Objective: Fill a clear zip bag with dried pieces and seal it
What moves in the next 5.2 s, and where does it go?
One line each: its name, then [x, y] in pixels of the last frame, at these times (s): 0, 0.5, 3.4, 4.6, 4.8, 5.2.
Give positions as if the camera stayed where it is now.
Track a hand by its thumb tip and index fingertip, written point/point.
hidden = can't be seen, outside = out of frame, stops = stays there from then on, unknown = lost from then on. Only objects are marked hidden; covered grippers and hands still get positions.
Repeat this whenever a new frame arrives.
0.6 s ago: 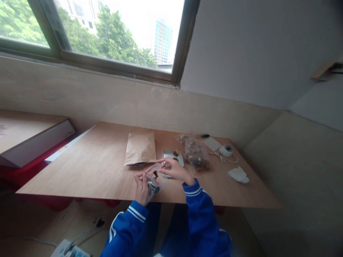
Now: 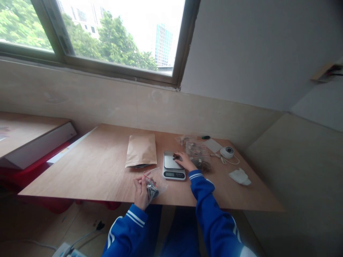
clear zip bag: [155, 186] [156, 185] hidden [162, 179] stops
right hand: [176, 160]/[174, 154] [178, 160]/[175, 157] [159, 164]/[154, 162] [177, 173]/[175, 172] stops

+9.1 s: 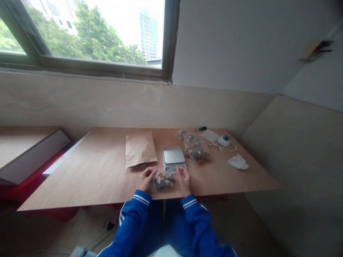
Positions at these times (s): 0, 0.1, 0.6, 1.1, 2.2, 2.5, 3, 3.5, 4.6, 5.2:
right hand: [177, 169]/[177, 168] [176, 169]/[176, 167] [177, 169]/[176, 168] [176, 169]/[176, 169] [173, 171]/[173, 173] [172, 170]/[172, 169] [171, 170]/[170, 170] [169, 172]/[168, 172] [166, 173]/[165, 174] [160, 170]/[159, 172]

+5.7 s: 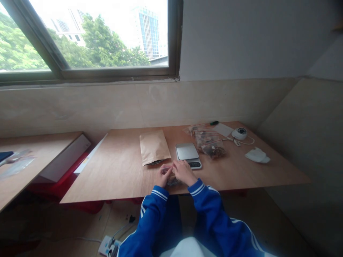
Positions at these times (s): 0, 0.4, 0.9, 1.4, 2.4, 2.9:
clear zip bag: [173, 178] [175, 177] [177, 176] [179, 178] [218, 158] [215, 155]
left hand: [173, 167]/[173, 167] [173, 167]/[173, 168] [172, 166]/[171, 167] [167, 164]/[172, 168] stops
right hand: [174, 167]/[173, 167] [177, 165]/[175, 168] [180, 167]/[179, 170] [187, 170]/[182, 171] [214, 161]/[222, 155] [209, 157]/[217, 151]

